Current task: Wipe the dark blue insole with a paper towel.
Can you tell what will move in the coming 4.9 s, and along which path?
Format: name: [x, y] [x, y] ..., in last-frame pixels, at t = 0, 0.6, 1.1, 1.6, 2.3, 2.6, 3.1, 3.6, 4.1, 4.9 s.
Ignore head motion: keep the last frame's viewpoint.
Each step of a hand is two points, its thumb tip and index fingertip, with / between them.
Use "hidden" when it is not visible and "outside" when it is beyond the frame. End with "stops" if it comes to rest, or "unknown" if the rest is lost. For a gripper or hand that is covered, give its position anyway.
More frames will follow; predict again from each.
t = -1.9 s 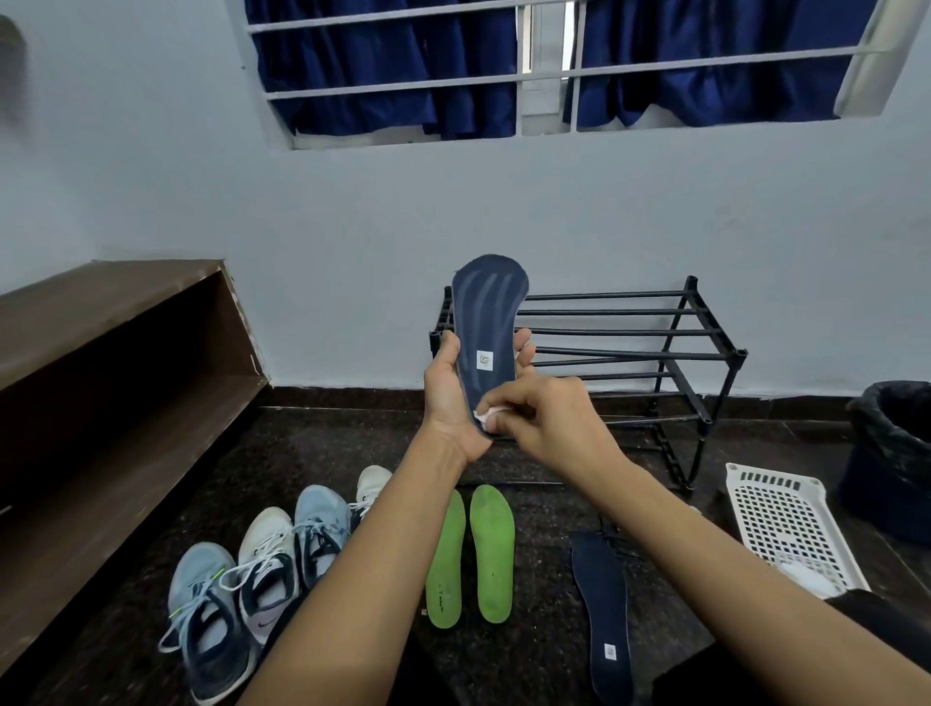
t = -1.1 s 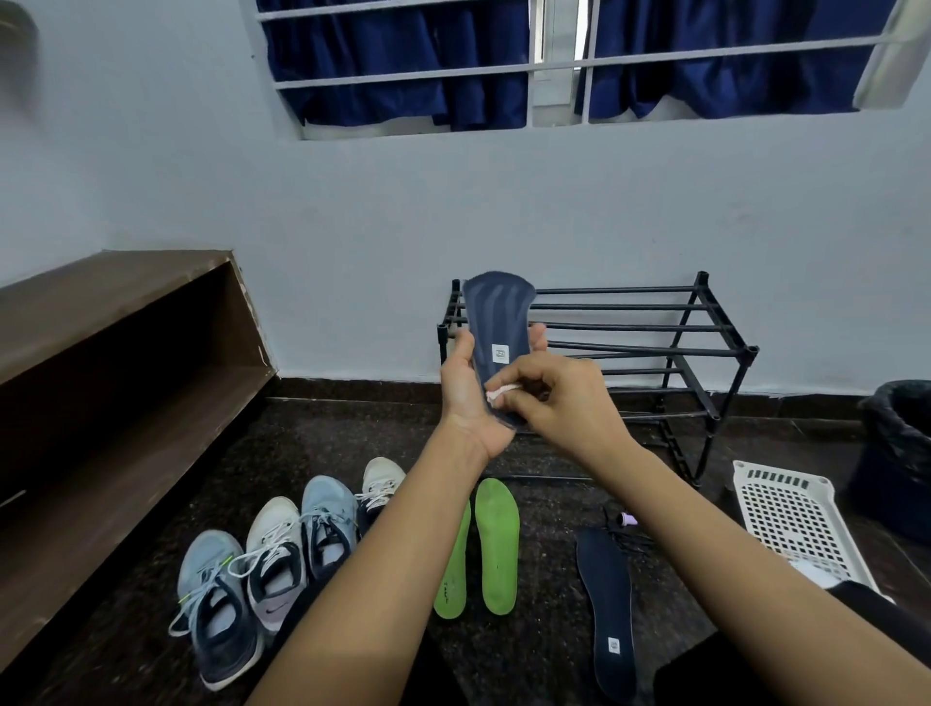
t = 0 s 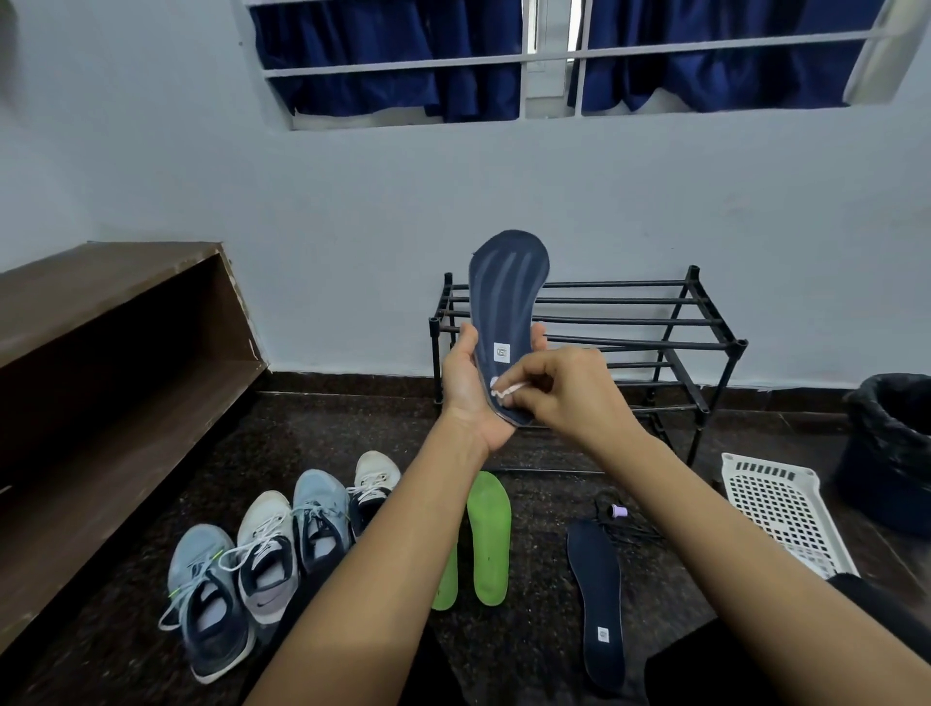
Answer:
dark blue insole: [503, 323] [509, 331] [507, 336] [484, 324] [487, 327] [510, 342] [491, 326] stops
small white paper towel: [502, 392] [506, 387] [513, 404] [495, 407] [497, 405] [510, 393] [494, 408] [489, 374] [496, 376] [509, 362]
left hand: [476, 320]/[534, 322] [479, 319]/[545, 326] [478, 317]/[541, 327] [464, 317]/[514, 317] [462, 317]/[514, 317] [479, 330]/[548, 342] [462, 317]/[518, 313] [475, 324]/[542, 333] [471, 318]/[531, 322] [469, 316]/[526, 317]
right hand: [507, 397]/[494, 386] [509, 391]/[497, 382] [525, 400]/[503, 394] [504, 413]/[487, 402] [501, 412]/[485, 401] [523, 393]/[504, 388] [497, 417]/[487, 404] [493, 380]/[483, 366] [512, 376]/[493, 370] [514, 361]/[506, 361]

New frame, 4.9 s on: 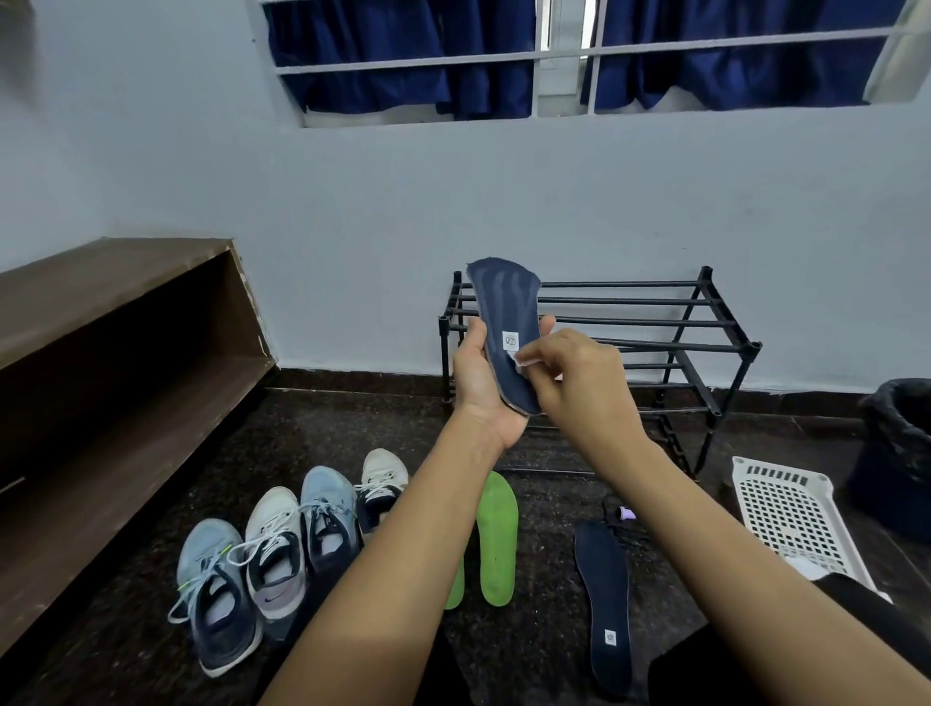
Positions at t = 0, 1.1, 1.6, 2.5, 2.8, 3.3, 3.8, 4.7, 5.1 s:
dark blue insole: [509, 328] [503, 322] [527, 329] [509, 326] [521, 336] [513, 325] [531, 336] [525, 329] [526, 336]
small white paper towel: [522, 362] [508, 385] [535, 372] [514, 393] [518, 391] [511, 391] [522, 374] [512, 382] [509, 377]
left hand: [482, 316]/[539, 317] [471, 315]/[531, 315] [486, 315]/[558, 326] [472, 314]/[540, 319] [483, 320]/[560, 334] [480, 321]/[555, 335] [497, 329]/[566, 342] stops
right hand: [527, 361]/[519, 361] [516, 388]/[504, 383] [543, 364]/[532, 362] [520, 396]/[506, 387] [528, 395]/[510, 382] [513, 391]/[500, 375] [530, 375]/[521, 366] [515, 377]/[505, 371] [509, 374]/[504, 362]

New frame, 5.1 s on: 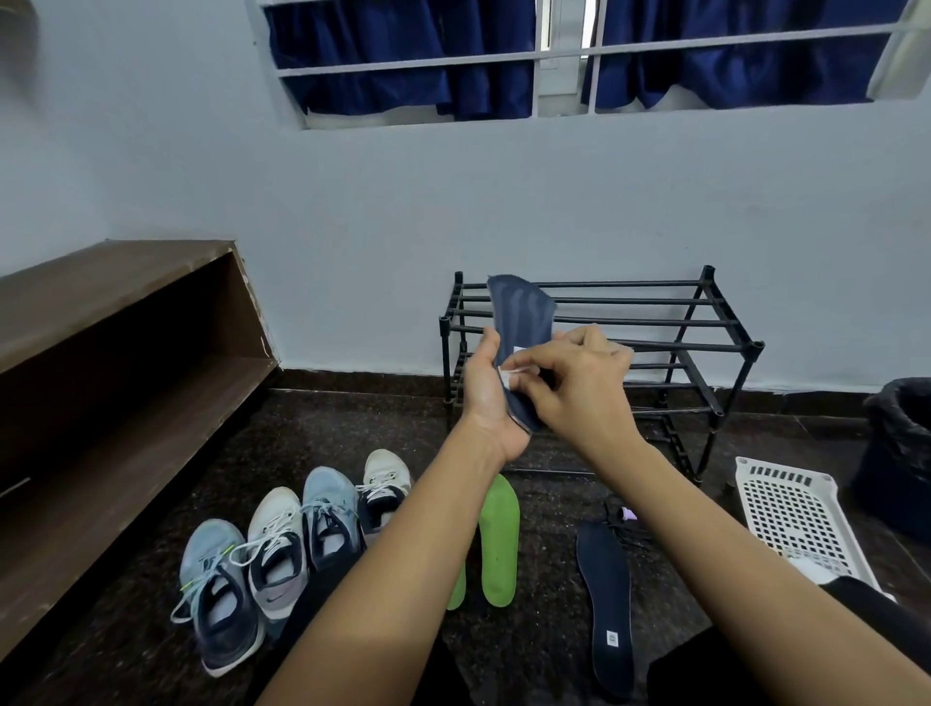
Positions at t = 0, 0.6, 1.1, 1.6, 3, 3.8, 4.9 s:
dark blue insole: [525, 336] [502, 330] [535, 340] [525, 353] [533, 333] [528, 336] [537, 330]
small white paper towel: [508, 377] [497, 403] [522, 375] [520, 395] [519, 356] [510, 374] [523, 363]
left hand: [494, 327]/[560, 340] [480, 320]/[535, 326] [515, 340]/[574, 351] [495, 331]/[560, 342] [505, 334]/[565, 341] [499, 331]/[563, 345] [508, 325]/[568, 338]
right hand: [508, 375]/[503, 362] [497, 404]/[487, 390] [527, 371]/[517, 360] [516, 392]/[509, 379] [521, 352]/[515, 343] [510, 373]/[506, 361] [520, 361]/[518, 352]

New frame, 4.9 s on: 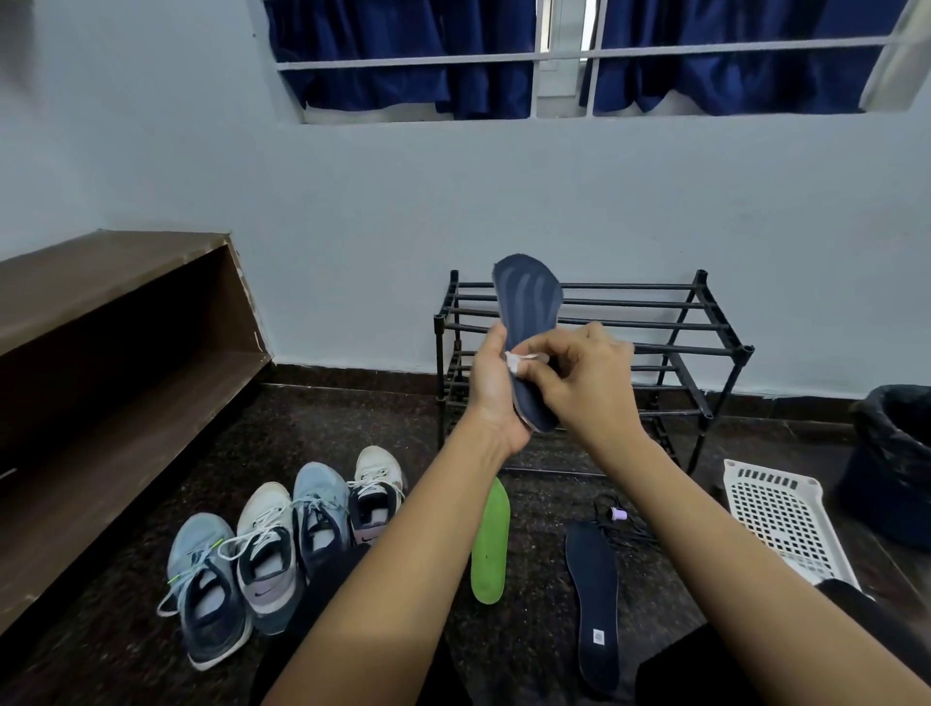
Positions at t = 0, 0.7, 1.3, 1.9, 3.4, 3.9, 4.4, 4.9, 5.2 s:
dark blue insole: [529, 329] [489, 340] [536, 345] [504, 343] [512, 331] [509, 334] [517, 330] [504, 348] [535, 346]
small white paper towel: [515, 361] [493, 414] [524, 360] [498, 386] [497, 376] [498, 383] [499, 374] [498, 388] [526, 364]
left hand: [501, 323]/[560, 337] [463, 305]/[526, 326] [514, 336]/[567, 344] [483, 323]/[540, 338] [488, 320]/[545, 330] [489, 318]/[542, 333] [499, 327]/[544, 328] [474, 317]/[538, 336] [508, 333]/[566, 343]
right hand: [512, 359]/[510, 350] [495, 417]/[487, 402] [526, 360]/[518, 351] [496, 387]/[492, 373] [500, 378]/[491, 364] [499, 381]/[491, 369] [495, 372]/[487, 364] [495, 388]/[489, 377] [526, 361]/[520, 352]

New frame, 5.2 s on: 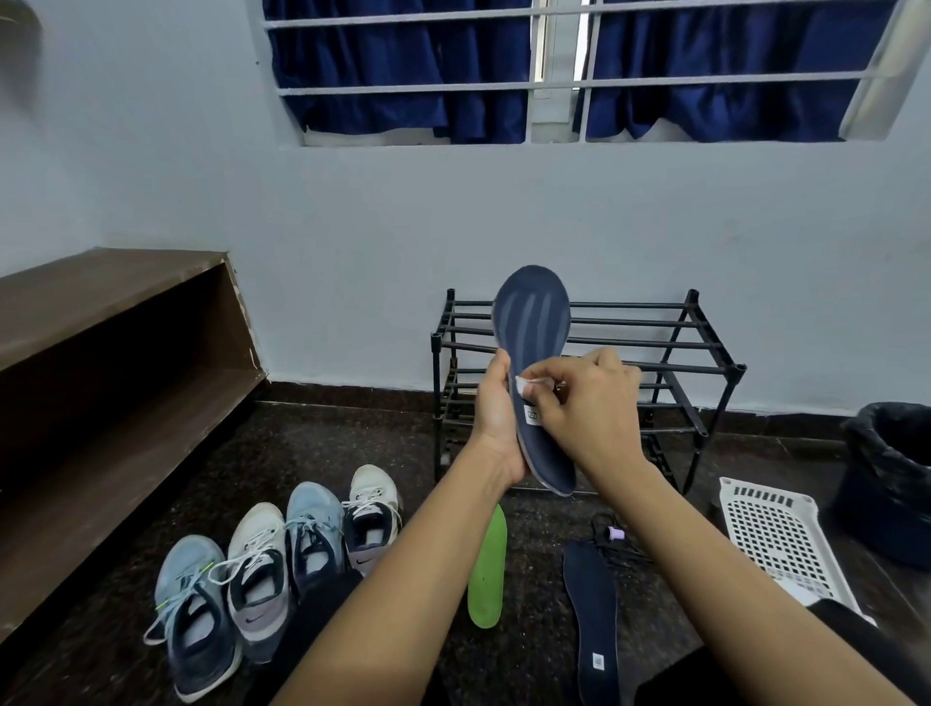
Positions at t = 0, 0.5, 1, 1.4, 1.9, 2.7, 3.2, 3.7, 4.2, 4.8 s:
dark blue insole: [534, 367] [501, 375] [530, 372] [501, 372] [528, 373] [529, 383] [493, 378] [526, 388] [486, 375] [498, 372]
small white paper towel: [525, 384] [494, 426] [508, 391] [492, 418] [511, 389] [522, 397] [506, 425] [529, 404] [507, 432] [510, 408]
left hand: [506, 354]/[565, 364] [471, 330]/[533, 349] [495, 353]/[555, 368] [478, 340]/[532, 353] [500, 354]/[558, 365] [494, 350]/[562, 371] [460, 337]/[527, 353] [493, 353]/[559, 373] [448, 333]/[513, 340] [462, 335]/[530, 358]
right hand: [525, 382]/[519, 373] [491, 427]/[484, 415] [512, 386]/[503, 377] [489, 415]/[484, 401] [510, 383]/[503, 377] [525, 395]/[517, 388] [509, 423]/[502, 412] [548, 411]/[529, 403] [507, 423]/[499, 416] [529, 410]/[520, 403]

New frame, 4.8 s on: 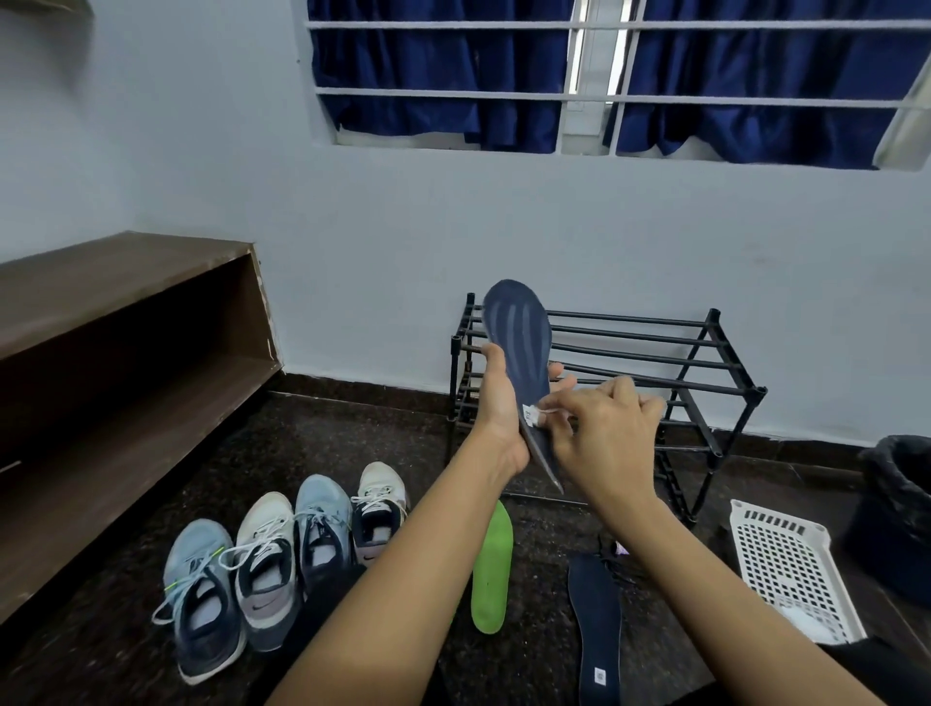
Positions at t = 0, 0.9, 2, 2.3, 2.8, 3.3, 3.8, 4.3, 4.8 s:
dark blue insole: [525, 378] [491, 361] [504, 358] [527, 370] [530, 374] [562, 385] [562, 384] [533, 382] [571, 405]
small white paper towel: [535, 415] [511, 408] [515, 425] [532, 408] [526, 416] [549, 401] [545, 404] [523, 416] [549, 398]
left hand: [492, 339]/[558, 367] [451, 329]/[523, 327] [467, 328]/[541, 332] [487, 336]/[563, 351] [494, 342]/[566, 361] [525, 360]/[595, 382] [524, 360]/[595, 386] [506, 352]/[567, 371] [536, 371]/[598, 394]
right hand: [554, 418]/[546, 410] [514, 407]/[511, 395] [514, 425]/[512, 416] [538, 412]/[535, 405] [523, 416]/[520, 410] [548, 398]/[543, 390] [545, 399]/[540, 391] [521, 416]/[516, 405] [554, 395]/[545, 387]

